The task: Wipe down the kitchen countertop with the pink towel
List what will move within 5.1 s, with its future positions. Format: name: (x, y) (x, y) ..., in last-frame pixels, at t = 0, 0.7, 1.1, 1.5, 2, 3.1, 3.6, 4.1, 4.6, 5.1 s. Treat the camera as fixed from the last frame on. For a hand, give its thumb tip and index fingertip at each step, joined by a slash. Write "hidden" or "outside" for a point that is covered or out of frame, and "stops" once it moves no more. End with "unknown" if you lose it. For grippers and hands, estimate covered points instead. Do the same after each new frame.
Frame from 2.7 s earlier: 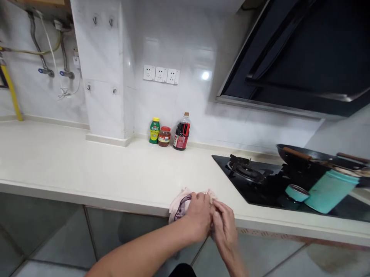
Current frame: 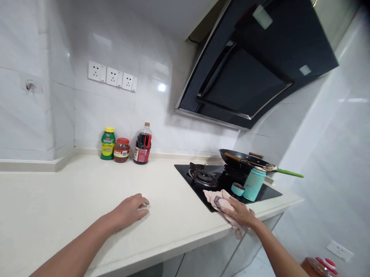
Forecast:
pink towel: (227, 209) (190, 224) (221, 226) (243, 213) (207, 229) (171, 173) (121, 198) (165, 177) (185, 216) (195, 222)
right hand: (225, 202)/(225, 197) (191, 225)/(189, 220) (224, 215)/(221, 215) (243, 201)/(243, 201) (207, 220)/(207, 219) (165, 171)/(170, 167) (114, 201)/(115, 188) (161, 177)/(163, 172) (183, 214)/(181, 203) (182, 211)/(183, 202)

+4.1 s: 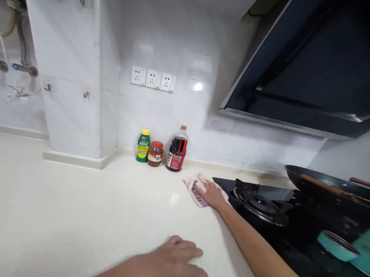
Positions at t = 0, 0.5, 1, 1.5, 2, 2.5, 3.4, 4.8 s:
pink towel: (201, 191) (231, 260) outside (191, 239) (201, 271) outside outside outside
left hand: outside outside/(206, 275) (187, 227)/(190, 221) (176, 209)/(178, 202) (171, 205)/(170, 206) (177, 218)/(176, 218) (178, 221)/(176, 216) (178, 228)/(177, 222)
right hand: (196, 189)/(198, 183) (228, 256)/(224, 235) (227, 252)/(227, 235) (166, 228)/(173, 204) (191, 268)/(187, 240) outside/(214, 276) outside outside

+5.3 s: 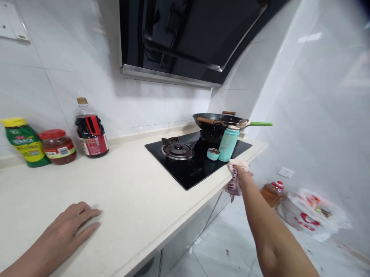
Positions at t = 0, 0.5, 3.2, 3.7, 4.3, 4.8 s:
pink towel: (236, 177) hidden (213, 213) (249, 184) (203, 203) (192, 263)
left hand: (98, 226)/(101, 213) (103, 229)/(107, 218) (175, 232)/(190, 208) (168, 233)/(185, 210) (182, 232)/(181, 200) outside/(141, 260)

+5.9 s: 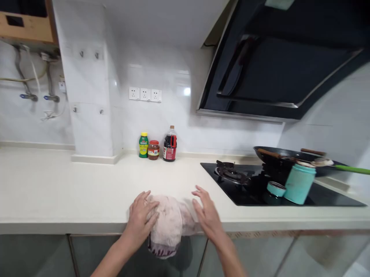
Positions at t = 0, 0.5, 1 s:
pink towel: (168, 222) (177, 216) (180, 219)
left hand: (155, 212)/(159, 204) (194, 233)/(190, 208) (181, 240)/(185, 218)
right hand: (195, 200)/(192, 192) (203, 203)/(204, 198) (207, 205)/(205, 200)

